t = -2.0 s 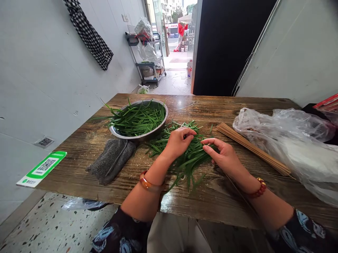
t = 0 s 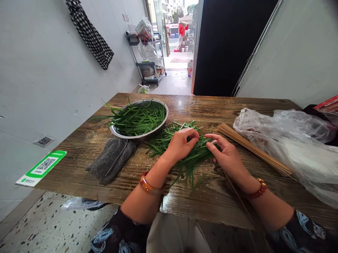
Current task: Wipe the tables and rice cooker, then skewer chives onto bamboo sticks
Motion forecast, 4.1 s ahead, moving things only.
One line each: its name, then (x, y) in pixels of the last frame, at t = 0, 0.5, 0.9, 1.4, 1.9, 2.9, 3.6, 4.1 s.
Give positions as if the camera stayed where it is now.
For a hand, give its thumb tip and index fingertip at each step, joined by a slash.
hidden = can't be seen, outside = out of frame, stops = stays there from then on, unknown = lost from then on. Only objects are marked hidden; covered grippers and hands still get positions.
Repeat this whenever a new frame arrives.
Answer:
left hand: (197, 139)/(198, 141) (199, 143)/(201, 145) (194, 132)/(195, 135) (193, 136)/(197, 134) (199, 141)/(203, 141) (200, 142)/(200, 142) (202, 144)/(203, 145) (200, 137)/(203, 143)
right hand: (207, 144)/(204, 137) (207, 143)/(203, 142) (207, 144)/(203, 142) (203, 147)/(200, 144) (205, 146)/(201, 143) (204, 146)/(201, 143) (205, 145)/(205, 134) (208, 143)/(208, 144)

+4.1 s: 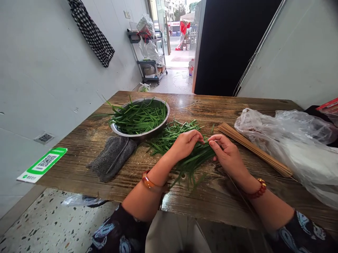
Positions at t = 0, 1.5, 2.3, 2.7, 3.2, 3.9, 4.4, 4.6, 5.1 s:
bamboo skewer threaded with chives: (200, 155) (201, 154) (199, 148) (200, 146) (202, 153) (243, 122) (235, 146) (227, 153) (218, 162)
left hand: (201, 136)/(204, 142) (203, 140)/(205, 143) (199, 138)/(201, 140) (203, 138)/(203, 141) (208, 144)/(207, 147) (193, 133)/(192, 131) (261, 156)/(242, 149) (240, 158)/(231, 161) (225, 199)/(215, 189)
right hand: (209, 142)/(209, 143) (212, 141)/(207, 143) (212, 141)/(207, 135) (209, 144)/(208, 131) (209, 142)/(207, 134) (269, 114)/(255, 120) (245, 130)/(235, 132) (237, 134)/(227, 136) unknown

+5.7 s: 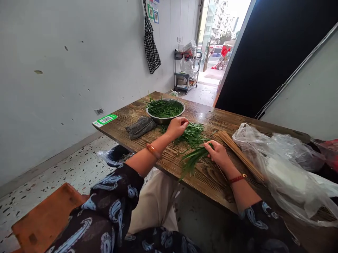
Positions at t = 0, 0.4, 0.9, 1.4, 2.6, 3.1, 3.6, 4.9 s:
bamboo skewer threaded with chives: (198, 155) (197, 153) (198, 152) (199, 150) (202, 145) stops
left hand: (187, 124)/(189, 125) (190, 131)/(192, 130) (198, 125)/(200, 127) (204, 135)/(206, 139) (206, 135)/(208, 136) (206, 135)/(208, 135) (205, 135)/(209, 135) (194, 129)/(194, 129)
right hand: (204, 144)/(205, 147) (203, 142)/(204, 147) (204, 142)/(205, 146) (205, 141)/(206, 144) (210, 138)/(208, 137) (210, 138)/(208, 136) (210, 138)/(209, 135) (208, 140)/(209, 142)

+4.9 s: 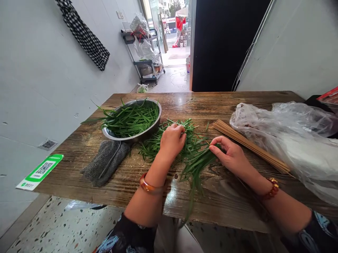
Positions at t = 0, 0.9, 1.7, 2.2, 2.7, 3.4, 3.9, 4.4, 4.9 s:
left hand: (184, 134)/(184, 134) (180, 132)/(181, 133) (182, 134)/(185, 135) (200, 137)/(200, 137) (203, 141)/(204, 140) (206, 141)/(205, 141) stops
right hand: (209, 147)/(211, 148) (210, 147)/(207, 144) (210, 147)/(207, 145) (211, 146)/(207, 144) stops

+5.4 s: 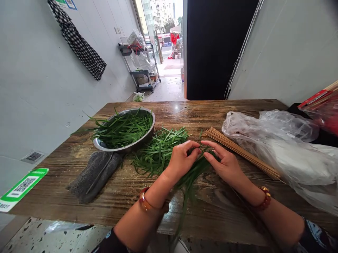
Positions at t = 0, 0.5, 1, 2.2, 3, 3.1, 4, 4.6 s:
left hand: (198, 150)/(201, 149) (199, 152)/(203, 153) (200, 153)/(204, 155) (177, 138)/(179, 140) (201, 153)/(201, 153) (200, 153)/(200, 154) (169, 140)/(172, 141) (168, 145)/(171, 140)
right hand: (205, 154)/(200, 144) (205, 153)/(202, 147) (205, 153)/(205, 151) (204, 154)/(201, 150) (203, 153)/(200, 152) (203, 154)/(200, 152) (207, 154)/(205, 151) (205, 157)/(202, 154)

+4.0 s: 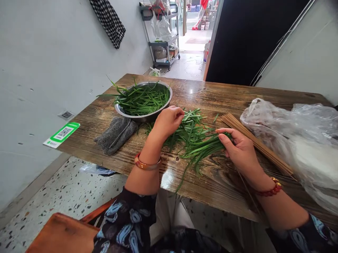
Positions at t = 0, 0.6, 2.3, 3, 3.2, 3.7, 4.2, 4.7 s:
bamboo skewer threaded with chives: (208, 146) (206, 149) (201, 147) (200, 146) (199, 147) (203, 147) stops
large handful of green chives: (140, 98) (140, 98) (140, 98) (138, 98) (139, 103) (152, 76) (176, 119) (180, 123)
left hand: (182, 116)/(184, 118) (180, 121)/(183, 118) (179, 104)/(181, 100) (143, 115)/(137, 98) (144, 114)/(141, 109) (148, 91)/(150, 84) (178, 139)/(184, 122) (195, 131)/(200, 130)
right hand: (219, 135)/(216, 133) (216, 137)/(212, 135) (211, 138)/(208, 136) (212, 134)/(206, 134) (211, 135)/(206, 135) (215, 135)/(209, 134) (217, 134)/(211, 132) (217, 134)/(212, 133)

